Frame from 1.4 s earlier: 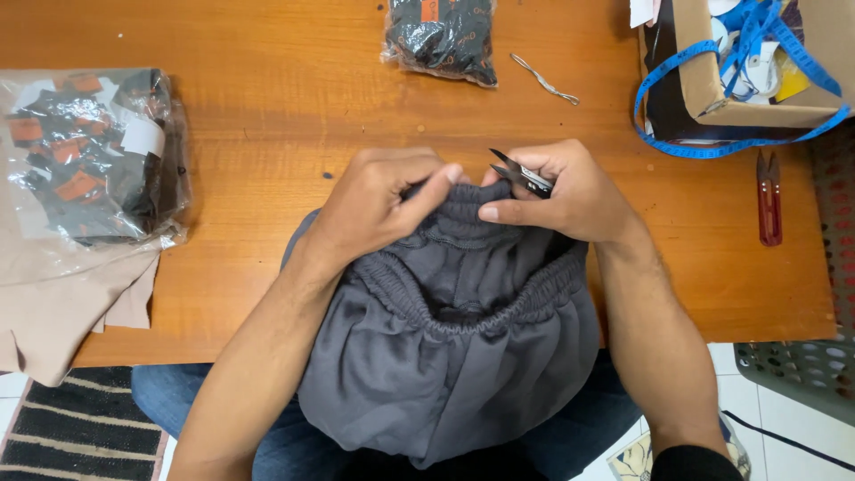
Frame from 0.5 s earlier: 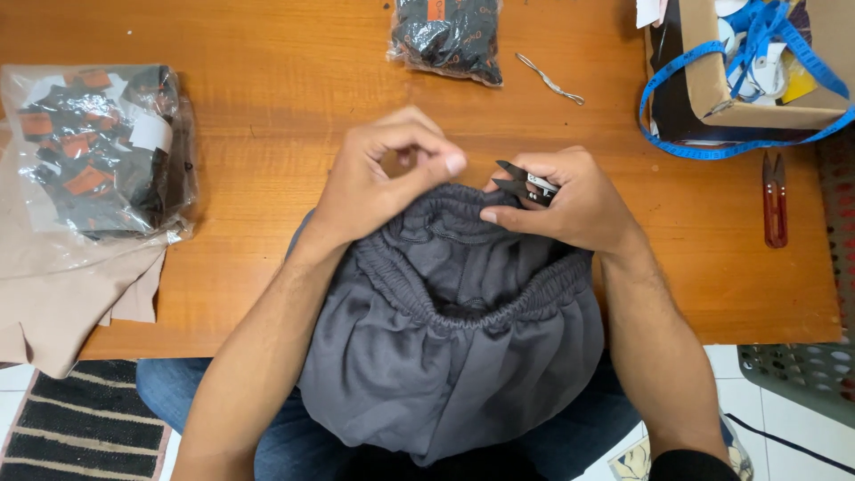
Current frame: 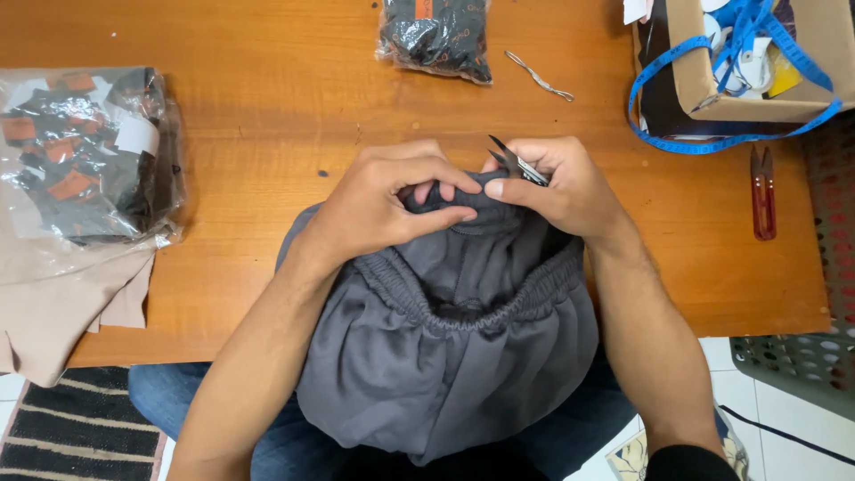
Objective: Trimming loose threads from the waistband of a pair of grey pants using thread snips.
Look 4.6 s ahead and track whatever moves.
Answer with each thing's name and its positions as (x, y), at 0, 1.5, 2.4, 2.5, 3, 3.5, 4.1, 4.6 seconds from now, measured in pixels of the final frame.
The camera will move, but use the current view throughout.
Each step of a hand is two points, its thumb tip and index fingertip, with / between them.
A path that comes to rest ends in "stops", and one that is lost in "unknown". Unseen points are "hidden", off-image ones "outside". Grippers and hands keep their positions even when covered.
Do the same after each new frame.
black thread snips: (520, 164) (510, 158) (510, 159) (509, 158) (513, 158) (545, 204) (526, 217) (527, 214)
left hand: (471, 212)/(474, 192) (468, 208)/(474, 194) (469, 200)/(475, 197) (464, 198)/(472, 200) (463, 199)/(464, 202) (471, 227)/(450, 210) (472, 241)/(455, 226) (471, 241)/(458, 222)
right hand: (484, 184)/(486, 183) (491, 184)/(479, 181) (492, 183)/(481, 184) (491, 180)/(477, 182) (490, 185)/(481, 176) (508, 220)/(515, 188) (494, 222)/(499, 198) (493, 222)/(499, 194)

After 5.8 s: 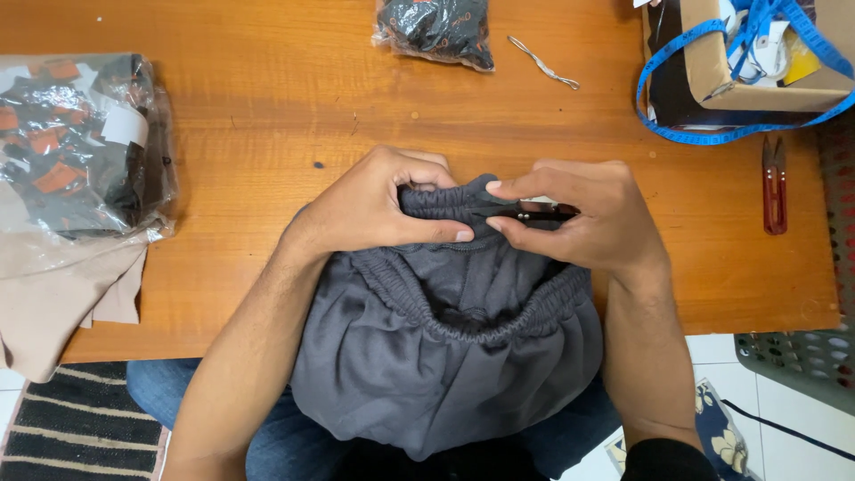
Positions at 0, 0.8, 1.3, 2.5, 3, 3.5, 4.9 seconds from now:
black thread snips: (526, 210) (527, 212) (522, 213) (547, 199) (536, 171) (512, 167) (515, 169)
left hand: (472, 236)/(461, 221) (471, 240)/(458, 223) (467, 232)/(462, 223) (466, 220)/(457, 173) (462, 210)/(480, 198) (462, 209)/(475, 208) (466, 211)/(465, 216)
right hand: (492, 219)/(498, 191) (494, 219)/(500, 201) (493, 219)/(499, 208) (515, 213)/(517, 177) (499, 192)/(507, 198) (487, 203)/(512, 210) (493, 204)/(484, 202)

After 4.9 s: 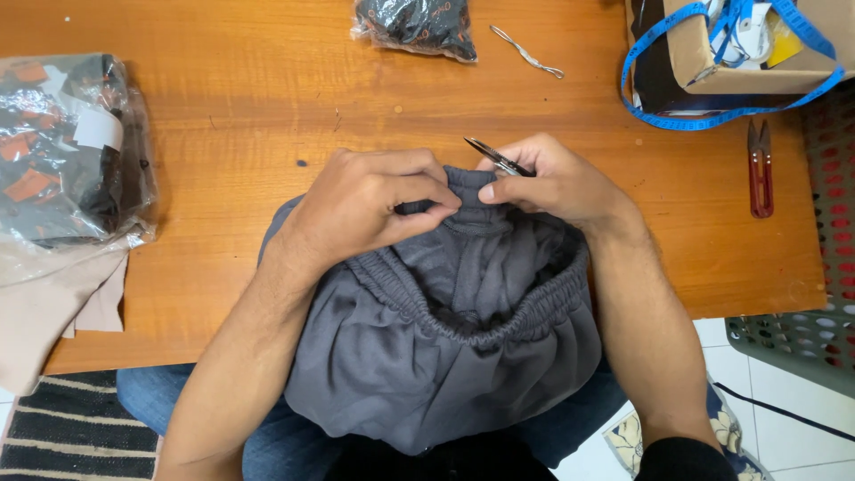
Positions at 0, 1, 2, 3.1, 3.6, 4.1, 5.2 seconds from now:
black thread snips: (501, 160) (496, 160) (534, 217) (504, 234) (502, 234) (565, 211) (528, 161)
left hand: (451, 204)/(451, 209) (453, 204)/(442, 213) (444, 212)/(446, 216) (438, 215)/(445, 227) (439, 214)/(446, 228) (399, 145)/(405, 154) (459, 235)/(462, 224)
right hand: (480, 196)/(471, 194) (478, 193)/(491, 202) (512, 231)/(515, 196) (478, 224)/(490, 218) (477, 223)/(489, 219) (524, 216)/(541, 188) (487, 205)/(485, 150)

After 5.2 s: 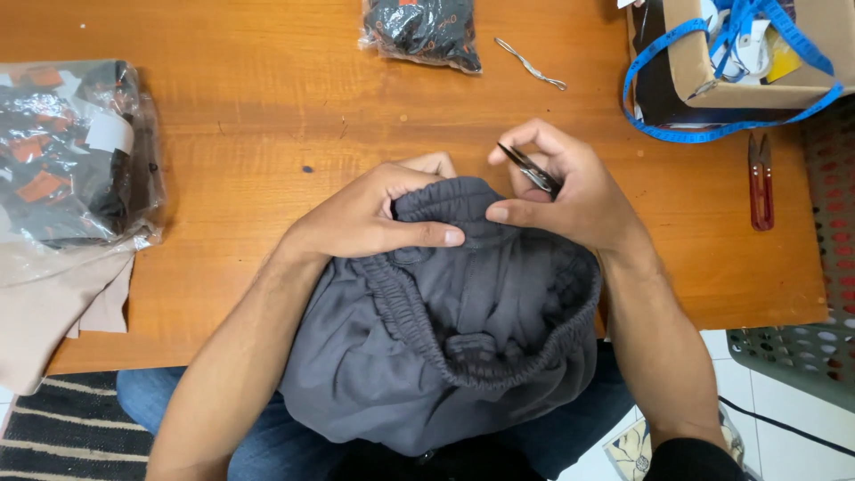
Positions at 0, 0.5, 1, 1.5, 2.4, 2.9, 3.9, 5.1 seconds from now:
black thread snips: (532, 171) (523, 203) (529, 195) (534, 204) (526, 207) (525, 210) (526, 215) (536, 195)
left hand: (463, 242)/(466, 231) (450, 220)/(464, 209) (451, 195)/(475, 168) (464, 200)/(483, 177) (465, 210)/(473, 201) (464, 212)/(472, 204) (463, 205)/(477, 200) (469, 210)/(474, 195)
right hand: (491, 213)/(489, 159) (473, 224)/(486, 204) (483, 206)/(494, 193) (490, 201)/(495, 174) (491, 202)/(494, 182) (492, 205)/(493, 195) (492, 212)/(498, 200) (490, 226)/(496, 185)

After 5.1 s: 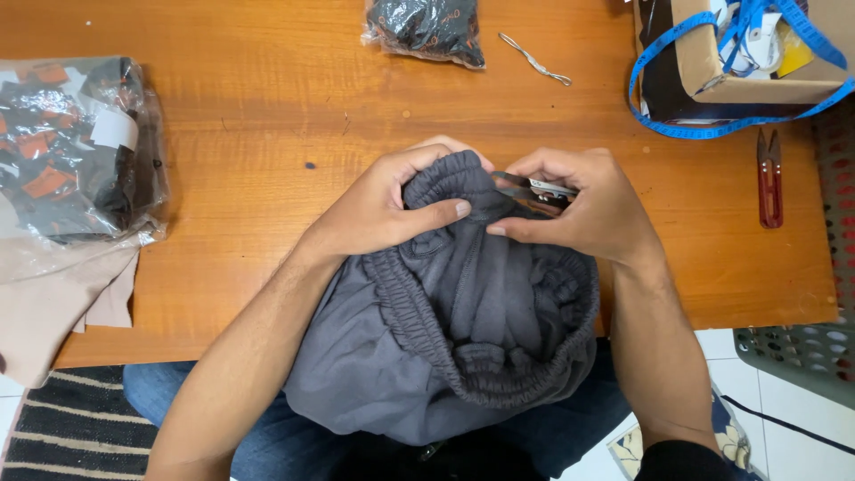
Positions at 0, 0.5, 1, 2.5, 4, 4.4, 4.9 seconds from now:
black thread snips: (537, 192) (539, 191) (535, 195) (525, 207) (546, 207) (544, 198) (523, 193)
left hand: (469, 207)/(474, 192) (448, 194)/(461, 192) (472, 210)/(478, 209) (456, 214)/(476, 213) (466, 193)/(473, 190) (462, 234)/(478, 193) (468, 204)/(469, 171)
right hand: (491, 224)/(497, 182) (494, 229)/(506, 187) (492, 224)/(501, 188) (478, 231)/(485, 203) (504, 218)/(505, 200) (507, 212)/(510, 175) (483, 203)/(488, 182)

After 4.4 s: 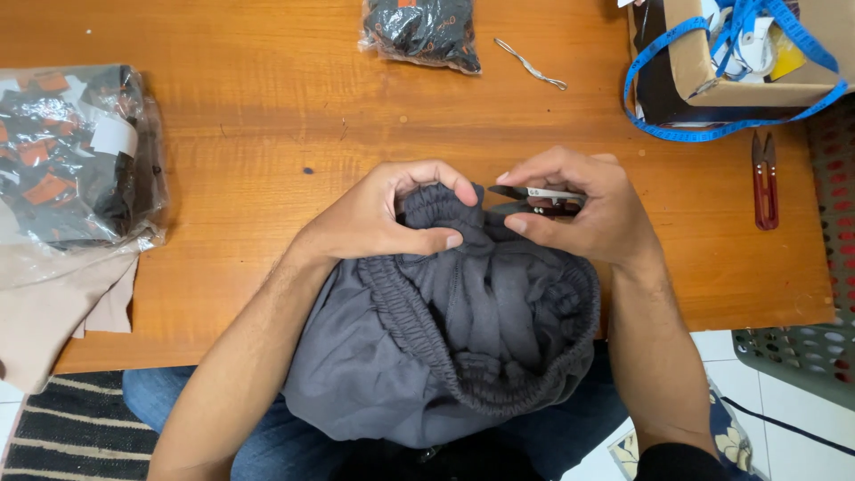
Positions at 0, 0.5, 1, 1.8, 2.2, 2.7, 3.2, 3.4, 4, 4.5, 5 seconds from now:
black thread snips: (538, 202) (518, 197) (526, 187) (515, 188) (517, 191) (521, 196) (534, 204) (530, 211) (525, 213) (523, 224) (522, 223)
left hand: (458, 238)/(473, 197) (463, 208)/(464, 175) (459, 210)/(475, 184) (457, 216)/(465, 189) (461, 216)/(466, 188) (459, 217)/(463, 173) (451, 219)/(454, 181) (451, 224)/(454, 181) (453, 225)/(453, 182) (451, 222)/(457, 183) (457, 229)/(469, 199)
right hand: (502, 215)/(504, 179) (478, 207)/(483, 185) (489, 212)/(487, 187) (482, 209)/(475, 192) (483, 210)/(478, 193) (479, 211)/(479, 183) (497, 208)/(502, 186) (495, 211)/(495, 190) (494, 210)/(491, 189) (494, 222)/(495, 198) (483, 237)/(498, 200)

